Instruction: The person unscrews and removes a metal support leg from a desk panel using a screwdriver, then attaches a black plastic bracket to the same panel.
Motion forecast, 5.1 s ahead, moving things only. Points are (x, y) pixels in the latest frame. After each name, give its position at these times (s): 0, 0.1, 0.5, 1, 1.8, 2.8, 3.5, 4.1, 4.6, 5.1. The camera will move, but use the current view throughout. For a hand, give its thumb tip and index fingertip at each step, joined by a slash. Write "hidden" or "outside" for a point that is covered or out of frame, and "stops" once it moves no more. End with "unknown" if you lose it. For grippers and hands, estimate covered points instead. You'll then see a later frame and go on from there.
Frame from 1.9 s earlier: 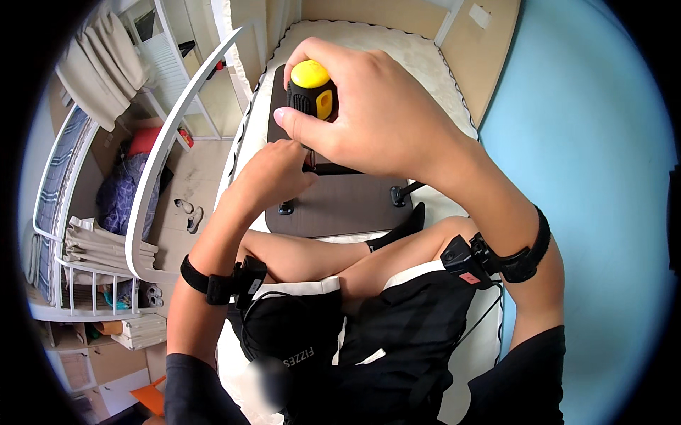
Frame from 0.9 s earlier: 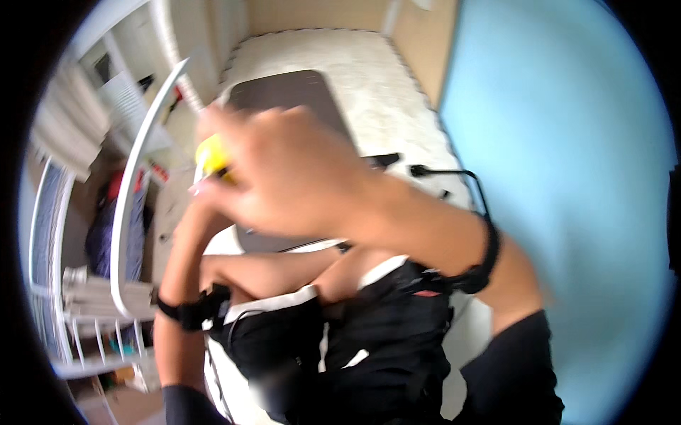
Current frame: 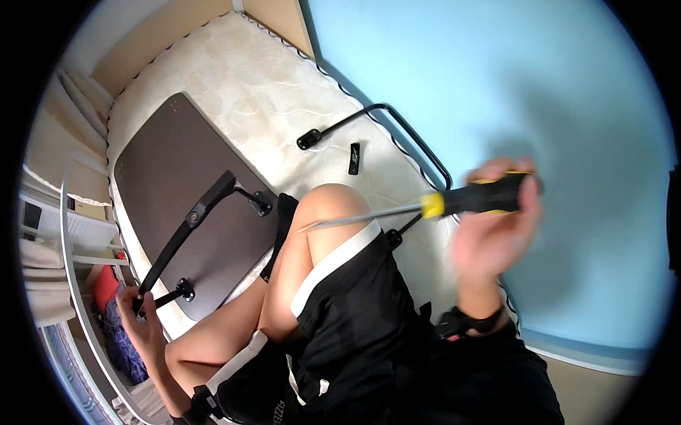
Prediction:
yellow and black screwdriver: (452, 202) (508, 186) (420, 176) (386, 187) (372, 235) (311, 297) (392, 206) (377, 194) (377, 193) (358, 176)
black plastic bracket: (354, 158) (354, 158) (354, 158) (355, 160) (324, 235) (257, 270) (289, 200) (302, 177) (299, 183) (278, 212)
bunch of small screws: (354, 157) (354, 157) (354, 157) (355, 157) hidden (256, 262) (288, 200) (307, 181) (319, 179) (319, 179)
left hand: (144, 294)/(137, 293) (140, 292)/(139, 292) (125, 299)/(128, 298) (124, 298)/(126, 297) (320, 271)/(298, 214) (225, 277)/(223, 243) (278, 213)/(272, 198) (297, 184)/(292, 176) (292, 191)/(287, 181) (267, 234)/(260, 220)
right hand: (539, 187)/(519, 169) (563, 172)/(553, 161) (379, 151)/(385, 157) (358, 169)/(364, 175) (362, 251)/(362, 237) (311, 271)/(296, 253) (368, 154)/(357, 157) (358, 169)/(345, 171) (349, 167)/(344, 170) (358, 172)/(355, 153)

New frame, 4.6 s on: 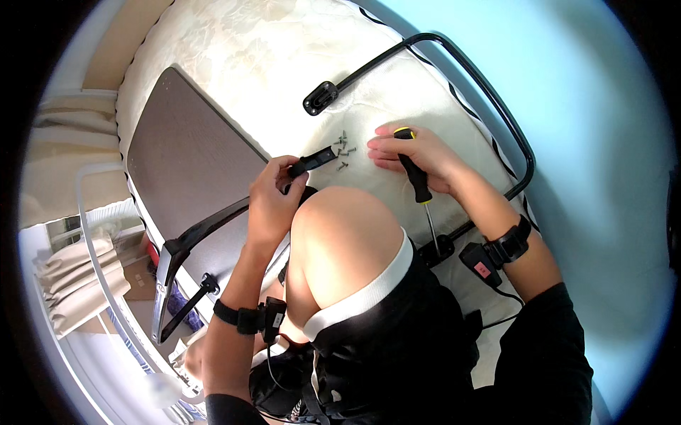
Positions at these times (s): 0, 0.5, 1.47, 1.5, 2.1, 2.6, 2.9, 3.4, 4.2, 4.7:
yellow and black screwdriver: (420, 187) (390, 161) (356, 148) stops
black plastic bracket: (312, 163) (285, 212) (257, 286) (257, 286) (273, 263) (288, 251) (275, 271) (260, 275) (280, 287) (339, 304)
bunch of small screws: (344, 150) (344, 150) hidden hidden hidden (273, 232) (272, 250) (271, 271) (290, 282) hidden
left hand: (304, 176)/(296, 161) (274, 241)/(261, 230) (252, 312)/(225, 302) (253, 312)/(226, 302) (264, 291)/(247, 280) (281, 282)/(261, 265) (289, 289)/(268, 266) (280, 289)/(261, 268) (248, 260)/(232, 236) (225, 206)/(220, 195)
right hand: (380, 137)/(378, 134) (396, 142)/(391, 112) (333, 141)/(344, 140) (333, 140)/(345, 140) (323, 132)/(342, 139) (208, 200)/(258, 222) (217, 256)/(260, 257) (213, 266)/(266, 260) (290, 301)/(270, 272) (348, 320)/(330, 284)

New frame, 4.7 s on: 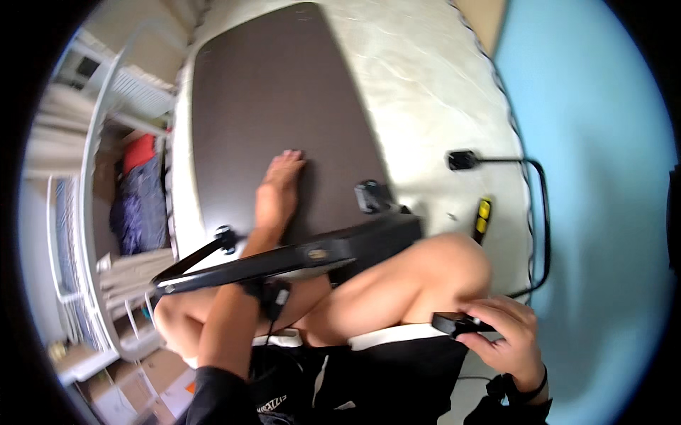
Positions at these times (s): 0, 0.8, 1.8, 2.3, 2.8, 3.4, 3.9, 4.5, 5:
yellow and black screwdriver: (481, 225) (481, 225) (481, 225) (481, 225) (481, 225) (481, 225) (481, 225) (481, 225) (528, 218)
black plastic bracket: (464, 324) (520, 279) (514, 293) (524, 303) (516, 323) (459, 384) outside (142, 256) (149, 280)
bunch of small screws: hidden hidden (514, 292) (523, 300) hidden hidden (349, 422) (138, 255) hidden
pair of small screws: (451, 217) (451, 217) hidden hidden (435, 206) hidden hidden hidden hidden
left hand: (299, 173)/(301, 159) (402, 226)/(408, 221) (430, 220)/(434, 216) (412, 225)/(415, 217) (431, 215)/(430, 205) (424, 395)/(445, 387) (316, 423)/(316, 402) (118, 258)/(119, 232) (143, 276)/(124, 251)
right hand: (458, 338)/(470, 308) (513, 289)/(524, 273) (509, 304)/(520, 287) (519, 314)/(528, 297) (509, 336)/(520, 312) (442, 392)/(453, 370) outside/(363, 416) (491, 216)/(498, 212) (533, 192)/(538, 191)

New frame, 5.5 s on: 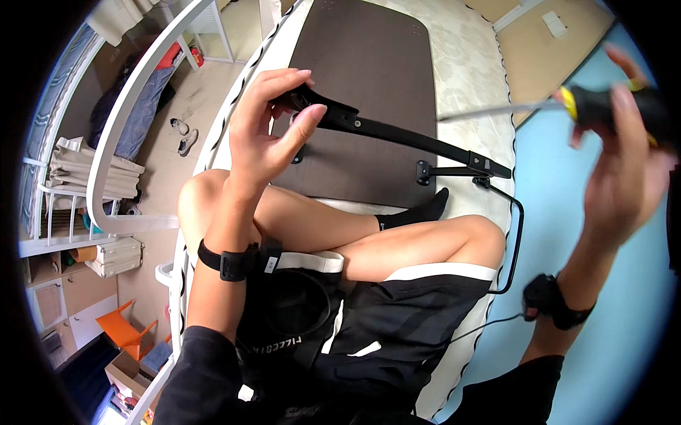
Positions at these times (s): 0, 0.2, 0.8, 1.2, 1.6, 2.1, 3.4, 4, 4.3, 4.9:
yellow and black screwdriver: (591, 106) (458, 61) (370, 50) (354, 38) (394, 41) (444, 67) (422, 73) (410, 62) (431, 71) (462, 83)
black plastic bracket: (319, 106) (321, 110) (320, 112) (319, 109) (336, 112) (349, 117) (352, 118) (341, 114) (337, 114) (333, 107)
bunch of small screws: hidden hidden hidden hidden hidden hidden hidden hidden (350, 116) (334, 108)
silver cross-head screw: (358, 123) (358, 123) (350, 126) (349, 125) (362, 129) (374, 131) (372, 140) (368, 133) (372, 139) (373, 132)
left hand: (312, 109)/(298, 74) (317, 114)/(306, 82) (316, 112)/(320, 78) (316, 112)/(325, 75) (317, 111)/(330, 79) (329, 114)/(343, 82) (337, 111)/(347, 82) (327, 105)/(329, 80) (331, 103)/(328, 83) (325, 91)/(332, 86)

